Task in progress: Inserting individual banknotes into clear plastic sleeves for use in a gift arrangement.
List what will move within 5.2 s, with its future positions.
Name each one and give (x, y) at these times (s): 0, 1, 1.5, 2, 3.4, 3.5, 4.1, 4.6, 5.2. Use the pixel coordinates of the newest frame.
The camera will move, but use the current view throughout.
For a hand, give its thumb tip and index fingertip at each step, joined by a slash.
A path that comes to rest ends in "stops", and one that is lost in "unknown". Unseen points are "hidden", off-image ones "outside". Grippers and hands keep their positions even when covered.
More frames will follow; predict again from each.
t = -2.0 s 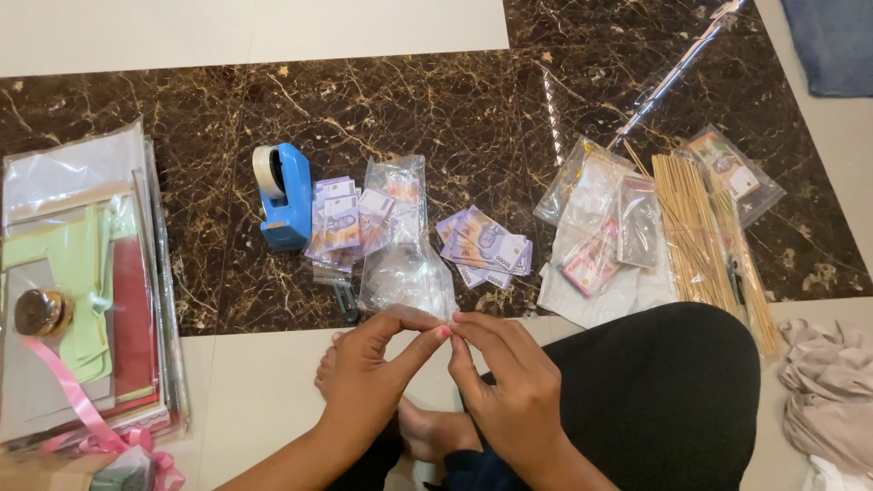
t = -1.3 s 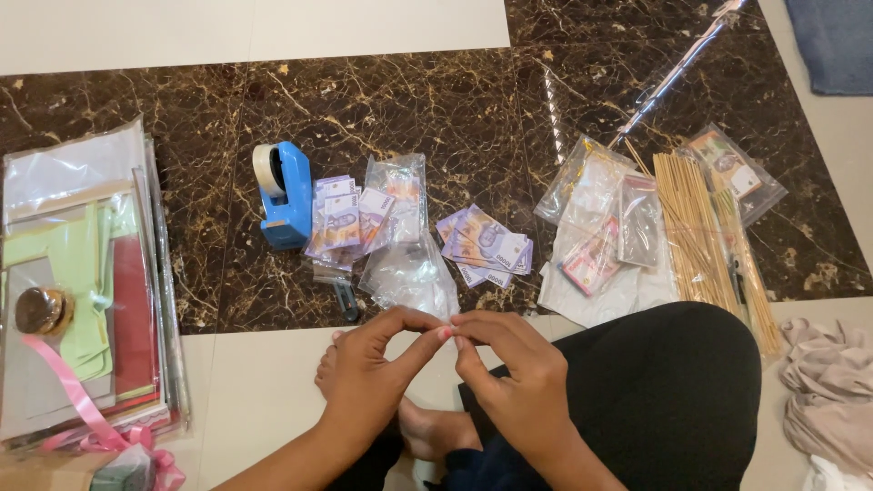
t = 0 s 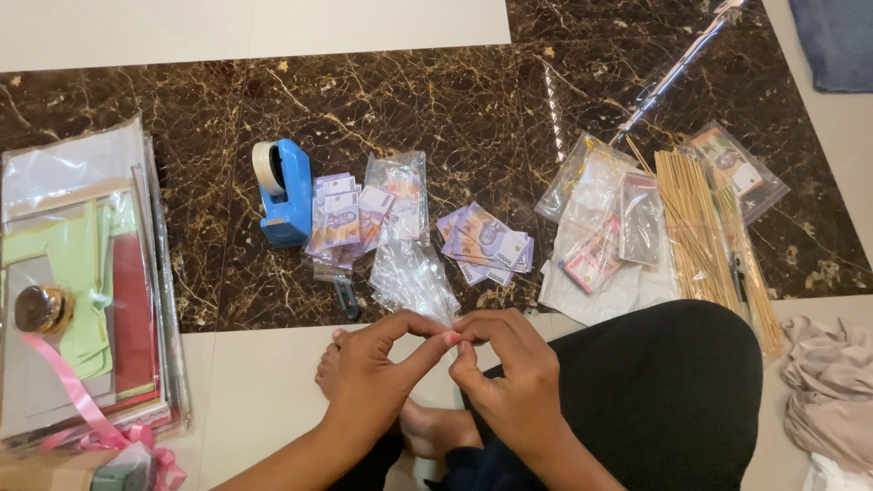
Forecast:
clear plastic sleeve: (415, 282) (422, 279) (408, 279) (407, 286) (422, 294) (428, 297) (437, 286) (437, 290) (443, 295)
left hand: (450, 339)/(447, 341) (440, 328)/(442, 329) (446, 335)/(448, 333) (453, 338)/(457, 334) (451, 349)/(455, 349) (456, 349)/(466, 348) (425, 318)/(427, 327) (420, 324)/(424, 331) (431, 335)/(429, 342)
right hand: (467, 340)/(462, 342) (491, 324)/(487, 318) (461, 338)/(463, 333) (476, 333)/(474, 338) (477, 344)/(471, 338) (489, 332)/(482, 325) (568, 295)/(556, 278) (536, 319)/(542, 310) (550, 323)/(554, 300)

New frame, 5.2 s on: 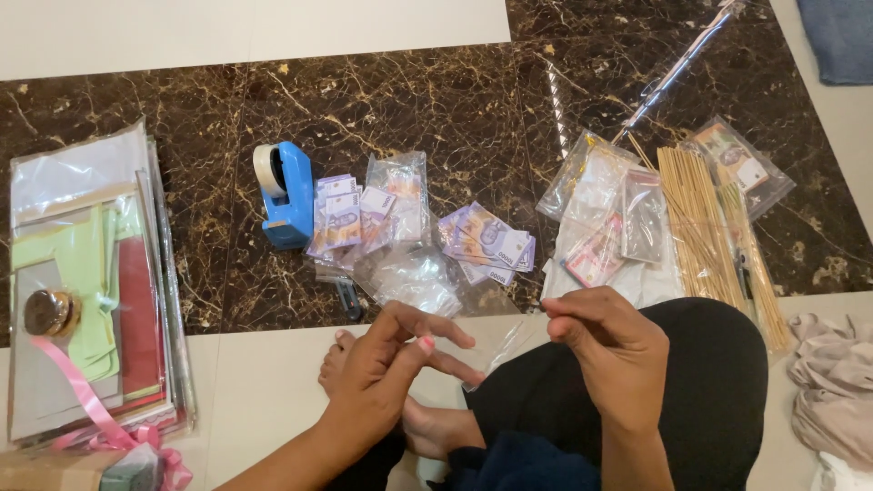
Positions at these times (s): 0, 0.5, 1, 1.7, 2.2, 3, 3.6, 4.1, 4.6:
clear plastic sleeve: (439, 297) (450, 311) (488, 270) (484, 307) (452, 321) (439, 328) (453, 319) stops
left hand: (428, 338)/(426, 344) (426, 334)/(420, 318) (454, 346)/(453, 330) (463, 365)/(466, 348) (458, 369)/(463, 357) (454, 360)/(458, 353) (442, 351)/(448, 340) (446, 351)/(449, 335) (449, 357)/(456, 342)
right hand: (548, 324)/(551, 301) (502, 343)/(513, 323) (481, 348)/(495, 340) (474, 354)/(476, 341) (471, 352)/(475, 351) (472, 337)/(474, 340) (510, 315)/(496, 293) (475, 352)/(464, 350) (464, 349)/(458, 328)

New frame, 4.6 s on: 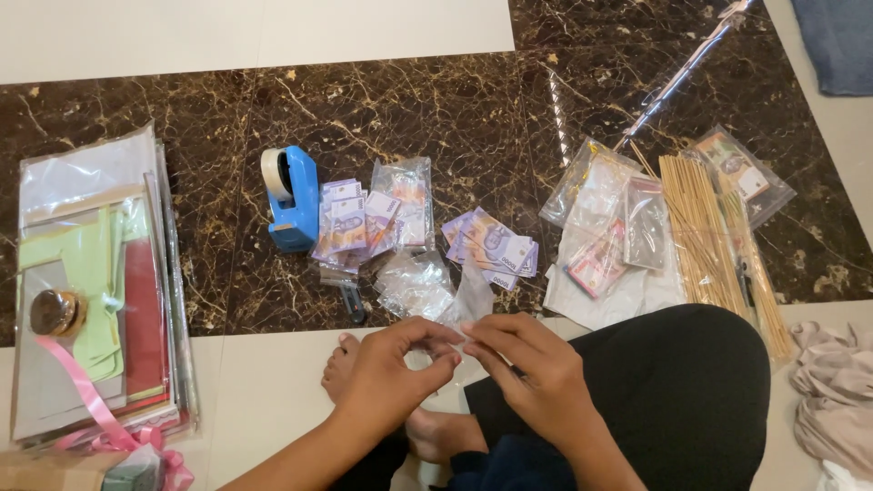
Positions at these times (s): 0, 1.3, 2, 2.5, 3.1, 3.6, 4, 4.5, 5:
clear plastic sleeve: (464, 321) (487, 294) (488, 272) (487, 275) (465, 276) (441, 292) (452, 285) (421, 292) (427, 292)
left hand: (453, 357)/(461, 343) (458, 347)/(460, 339) (448, 336)/(456, 318) (446, 336)/(452, 316) (440, 330)/(426, 301) (425, 316)/(399, 270) (417, 310)/(417, 287) (417, 312)/(410, 278) (408, 321)/(416, 282)
right hand: (469, 349)/(464, 328) (547, 285)/(540, 286) (634, 267)/(634, 250) (618, 275)/(627, 273) (572, 281)/(578, 287) (519, 318)/(531, 310) (534, 315)/(532, 315) (535, 313)/(524, 305) (523, 308)/(525, 307)

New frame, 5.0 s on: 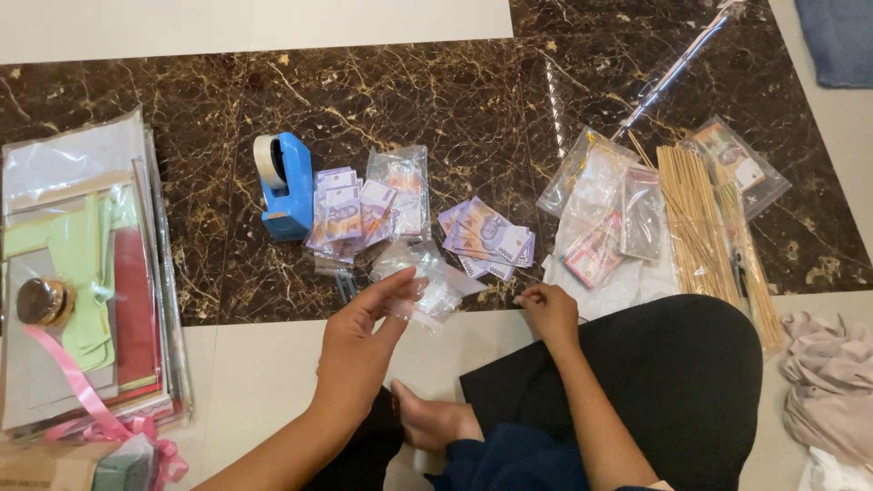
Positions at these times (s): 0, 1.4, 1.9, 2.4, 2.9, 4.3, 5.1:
clear plastic sleeve: (426, 282) (421, 279) (425, 281) (425, 293) (412, 272) (417, 265) (414, 249)
purple 10000 rupiah banknote: (491, 235) (487, 229) (487, 235) (537, 237) (468, 357) (451, 378) (484, 362)
left hand: (406, 312)/(414, 272) (433, 321)/(440, 290) (434, 312)/(439, 301) (436, 316)/(434, 300) (418, 307)/(422, 277) (440, 321)/(443, 279) (443, 322)/(445, 279)
right hand: (520, 299)/(522, 298) (512, 254)/(527, 254) (531, 248)/(527, 247) (553, 232)/(561, 224) (475, 315)/(495, 289) (453, 332)/(474, 288) (473, 321)/(474, 311)

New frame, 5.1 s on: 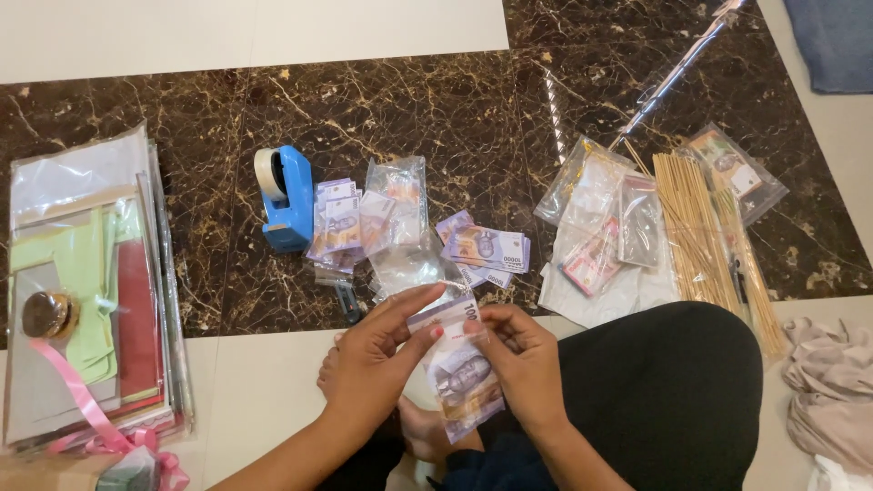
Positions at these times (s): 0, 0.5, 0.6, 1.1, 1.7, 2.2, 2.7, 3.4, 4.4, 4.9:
clear plastic sleeve: (409, 259) (399, 257) (366, 240) (323, 248) (323, 248) (336, 244) (359, 246) (353, 249) (359, 263) (361, 262)
purple 10000 rupiah banknote: (460, 371) (462, 372) (450, 349) (446, 330) (440, 327) (436, 327) (431, 313) (418, 292) (430, 305) (433, 302)
left hand: (437, 332)/(439, 289) (442, 335)/(451, 302) (426, 324)/(431, 287) (397, 304)/(396, 272) (388, 302)/(387, 274) (394, 304)/(396, 278) (410, 309)/(411, 281) (421, 315)/(422, 285) (424, 324)/(422, 283) (433, 326)/(421, 279)
right hand: (468, 330)/(469, 320) (469, 330)/(466, 323) (461, 342)/(455, 330) (467, 336)/(468, 308) (464, 340)/(463, 317) (459, 339)/(460, 319) (457, 329)/(461, 307) (449, 309)/(457, 285) (449, 319)/(447, 319) (449, 317)/(450, 312)

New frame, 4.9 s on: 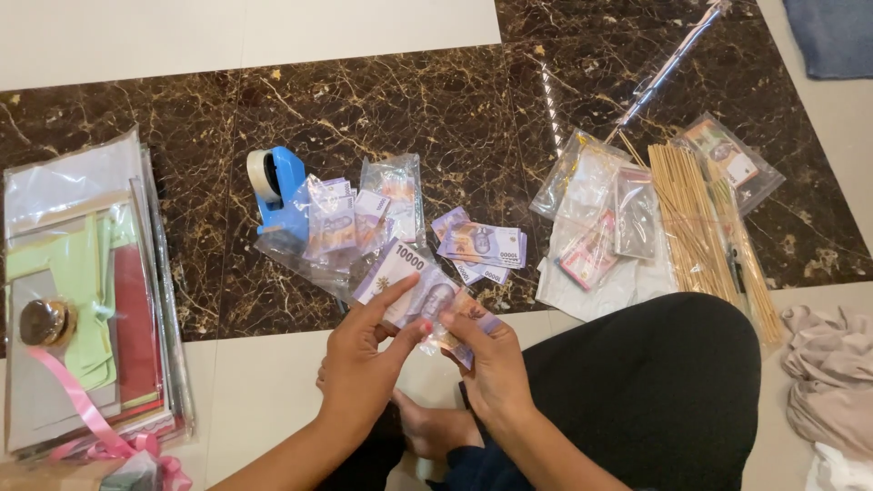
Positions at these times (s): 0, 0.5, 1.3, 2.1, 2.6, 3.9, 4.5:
clear plastic sleeve: (352, 262) (353, 267) (355, 273) (382, 283) (388, 293) (391, 295) (408, 296)
purple 10000 rupiah banknote: (426, 300) (429, 303) (433, 311) (431, 311) (428, 313) (428, 318) (437, 317)
left hand: (425, 324)/(412, 277) (423, 321)/(420, 282) (424, 326)/(433, 305) (410, 311)/(287, 253) (412, 311)/(408, 287) (409, 306)/(409, 284) (413, 309)/(419, 290)
right hand: (442, 315)/(443, 309) (444, 315)/(449, 305) (448, 316)/(457, 325) (440, 318)/(445, 316) (437, 322)/(440, 315) (442, 318)/(457, 324) (441, 320)/(450, 317)

